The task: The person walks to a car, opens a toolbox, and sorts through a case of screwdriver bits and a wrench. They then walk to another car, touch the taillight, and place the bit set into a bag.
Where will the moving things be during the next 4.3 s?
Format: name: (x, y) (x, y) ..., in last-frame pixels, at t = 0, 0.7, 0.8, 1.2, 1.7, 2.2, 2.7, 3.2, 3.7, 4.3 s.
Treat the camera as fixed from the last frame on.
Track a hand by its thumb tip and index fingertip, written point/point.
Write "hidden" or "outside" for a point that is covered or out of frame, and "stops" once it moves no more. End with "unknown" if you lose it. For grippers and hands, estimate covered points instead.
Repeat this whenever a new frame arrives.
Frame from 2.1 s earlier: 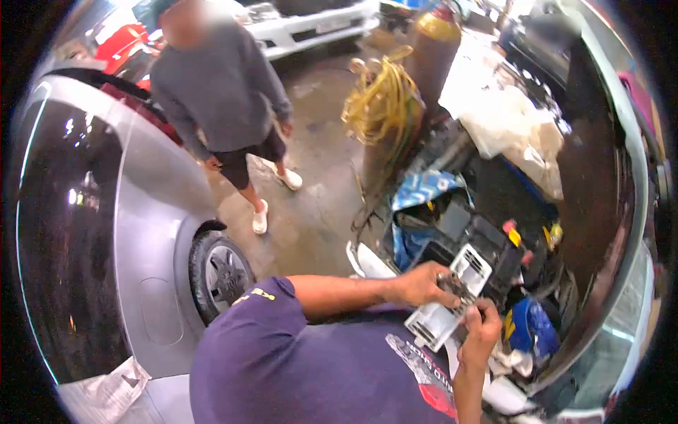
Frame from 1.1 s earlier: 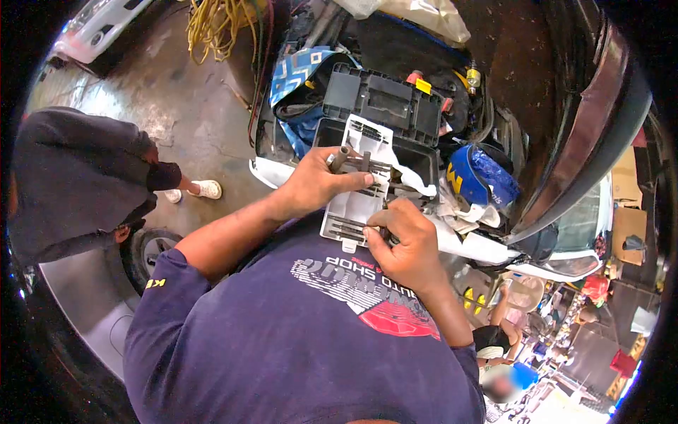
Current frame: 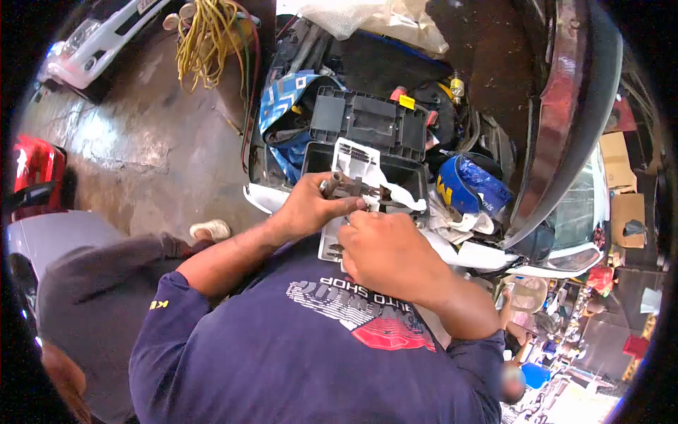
metal wrench and socket tools: (332, 185) (331, 184) (331, 185) (332, 186) (326, 185) (323, 185) (326, 186) (324, 191) (325, 193) (311, 183)
left hand: (359, 202)/(359, 191) (358, 200)/(359, 193) (359, 200)/(359, 193) (359, 202)/(358, 197) (358, 199)/(358, 192) (353, 192)/(353, 193) (353, 187)/(357, 194) (355, 210)/(350, 201) (357, 208)/(358, 200) (345, 193)/(345, 193)
right hand: (350, 246)/(355, 238) (361, 237)/(365, 235) (362, 239)/(366, 236) (357, 243)/(361, 239) (353, 244)/(362, 241) (403, 226)/(394, 210) (397, 217)/(392, 204) (371, 207)/(374, 201) (369, 203)/(370, 204) (408, 212)/(404, 215)

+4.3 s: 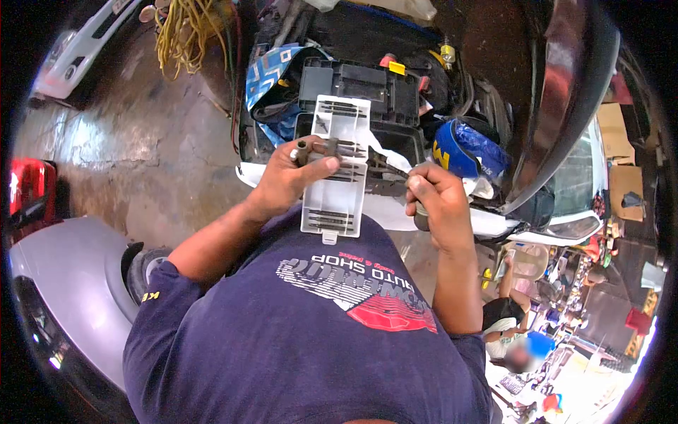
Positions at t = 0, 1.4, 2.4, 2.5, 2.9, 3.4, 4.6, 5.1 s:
white plastic bit case: (337, 170) (350, 174) (349, 177) (348, 177) (355, 179) (356, 181) (361, 179) (364, 179)
metal wrench and socket tools: (301, 153) (313, 159) (310, 164) (310, 164) (315, 170) (315, 171) (324, 166) (330, 162)
dark cylindrical tool: (422, 217) hidden hidden hidden (427, 211) (422, 210) hidden (408, 192)
dark hex key: (392, 167) (367, 201) (368, 202) (368, 202) (373, 209) (373, 210) (376, 211) hidden
long screwdriver bit: hidden hidden hidden (403, 201) (421, 170) (412, 171) hidden hidden
left hand: (338, 160)/(338, 160) (346, 164)/(348, 163) (342, 173)/(344, 167) (341, 174)/(342, 168) (348, 179)/(347, 176) (349, 180)/(350, 175) (358, 179)/(359, 173) (362, 178)/(364, 173)
right hand: (407, 177)/(403, 181) (393, 217)/(389, 208) (393, 218)/(386, 187) (400, 209)/(397, 178) (428, 166)/(430, 145) (414, 165)/(426, 146) (400, 156)/(410, 133) (399, 151)/(388, 130)

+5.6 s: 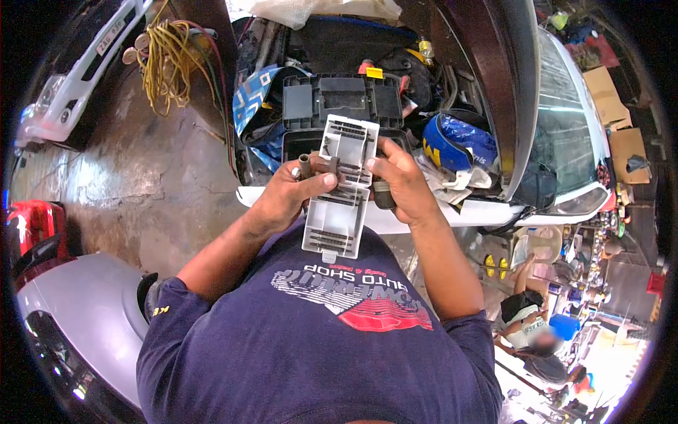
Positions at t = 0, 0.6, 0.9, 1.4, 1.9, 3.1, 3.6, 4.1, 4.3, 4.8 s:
white plastic bit case: (341, 188) (346, 188) (346, 189) (343, 192) (403, 225) (419, 244) (419, 246) (413, 243) (411, 241) (407, 237)
metal wrench and socket tools: (303, 167) (309, 165) (310, 164) (311, 162) (304, 140) hidden (351, 206) hidden hidden hidden
dark cylindrical tool: (383, 195) (388, 196) (388, 196) (386, 197) (429, 247) (440, 267) (440, 267) (436, 262) stops
black plastic toolbox: (343, 129) (343, 129) (343, 129) (343, 129) (343, 129) (341, 154) (341, 149) (341, 141) stops
twisted white rag: (379, 163) (379, 163) (379, 163) (379, 163) (379, 163) (379, 163) (379, 163) (379, 163) (379, 163) (357, 158)
black saw blade: hidden hidden hidden hidden hidden (373, 212) (377, 199) (357, 200) stops
left hand: (333, 173)/(345, 168) (337, 169)/(349, 162) (339, 166)/(352, 166) (337, 168)/(349, 173) (326, 143)/(319, 149) (346, 230)/(353, 220) (352, 212)/(352, 200) (353, 172)/(355, 169) (353, 173)/(351, 174) (336, 159)/(334, 155)
right hand: (369, 159)/(360, 137) (373, 157)/(366, 137) (372, 159)/(365, 140) (370, 163)/(362, 144) (432, 213)/(431, 191) (450, 239)/(451, 219) (449, 239)/(447, 219) (443, 233)/(440, 211) (442, 229)/(439, 206) (439, 227)/(437, 203)

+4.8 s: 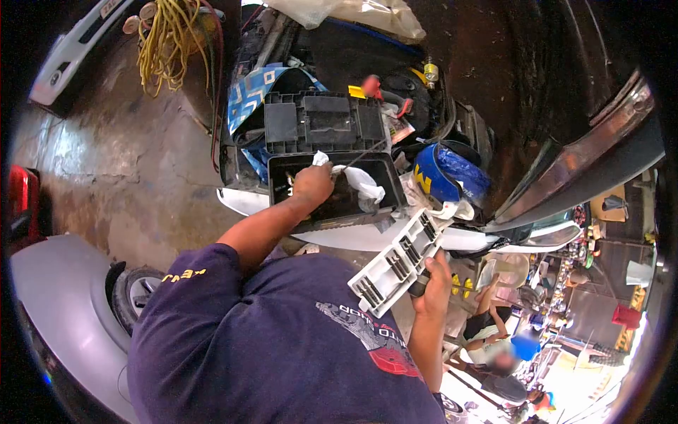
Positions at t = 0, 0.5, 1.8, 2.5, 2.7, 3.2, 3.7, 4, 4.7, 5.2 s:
white plastic bit case: (396, 263) (399, 266) (396, 263) (401, 269) (406, 275) (407, 277) (408, 269) (413, 252) stops
metal wrench and socket tools: hidden (346, 212) (322, 229) (328, 201) (331, 198) (342, 189) (356, 178) (379, 208) (405, 215) (410, 230)
dark cylindrical tool: (418, 285) (420, 287) (415, 288) (415, 294) (417, 299) (408, 305) (419, 294) (431, 274) stops
black saw blade: (344, 222) (366, 220) hidden (357, 221) stops
left hand: (330, 174)/(327, 169) (350, 213)/(343, 201) (319, 226)/(322, 219) (337, 206)/(321, 202) (349, 186)/(340, 184) (355, 182)/(353, 183) (379, 173)/(380, 173) (400, 207)/(400, 208) (419, 230)/(417, 229) (421, 252)/(414, 245)
right hand: (429, 257)/(428, 233) (428, 259)/(427, 236) (428, 261)/(427, 236) (429, 271)/(431, 250) (432, 278)/(433, 259) (429, 291)/(434, 280) (436, 276)/(438, 258) (446, 249)/(443, 226) stops

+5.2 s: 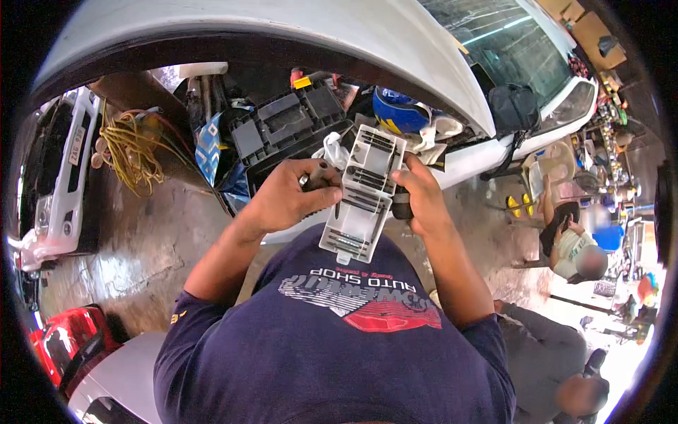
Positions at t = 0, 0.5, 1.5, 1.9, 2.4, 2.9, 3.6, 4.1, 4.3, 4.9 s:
white plastic bit case: (363, 194) (361, 195) (363, 194) (365, 193) (358, 193) (352, 190) (352, 192) (350, 193) stops
metal wrench and socket tools: (315, 177) (320, 151) (386, 178) (330, 130) (318, 195) (317, 175) (315, 147) (334, 151) (331, 151) (297, 174)
dark cylindrical tool: (402, 207) (398, 207) (400, 208) (400, 209) (397, 209) (390, 221) stops
left hand: (341, 191)/(335, 188) (348, 163)/(342, 157) (381, 178)/(393, 169) (363, 141)/(358, 126) (348, 173)/(350, 175) (339, 164)/(341, 166) (337, 150)/(331, 138) (334, 153)/(329, 145) (339, 155)/(330, 144) (318, 155)/(318, 153)
right hand: (395, 168)/(387, 150) (390, 169)/(382, 152) (393, 170)/(386, 153) (395, 176)/(386, 151) (387, 175)/(376, 152) (374, 188)/(364, 163) (373, 190)/(363, 167) (371, 192)/(361, 167) (370, 191)/(360, 167) (367, 193)/(357, 170)

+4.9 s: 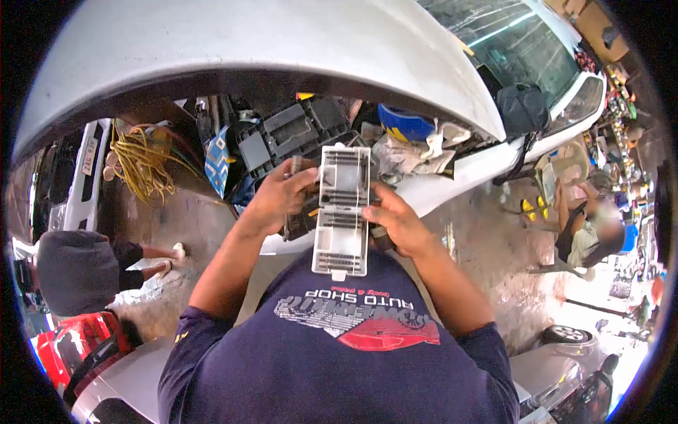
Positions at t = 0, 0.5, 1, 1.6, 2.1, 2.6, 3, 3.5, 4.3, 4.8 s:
white plastic bit case: (343, 210) (345, 206) (332, 205) (330, 208) (329, 214) (323, 208) (327, 206) (324, 211) (330, 208) (336, 208)
metal wrench and socket tools: (292, 191) (288, 225) (301, 180) (297, 180) (295, 183) (288, 184) (294, 181) (292, 188) (297, 182) (301, 181)
left hand: (313, 171)/(314, 168) (299, 216)/(304, 210) (317, 179)/(338, 182) (313, 181)/(329, 179) (313, 184)/(326, 178) (302, 179)/(323, 174) (306, 178)/(327, 176) (305, 188)/(317, 180) (313, 189)/(318, 182) (317, 193)/(320, 189)
right hand: (363, 209)/(355, 185) (366, 204)/(356, 183) (355, 201)/(344, 183) (375, 190)/(368, 176) (312, 166)/(316, 159) (349, 182)/(351, 174) (346, 158)/(349, 151) (318, 174)/(318, 170) (310, 174)/(315, 172) (319, 170)/(322, 166)

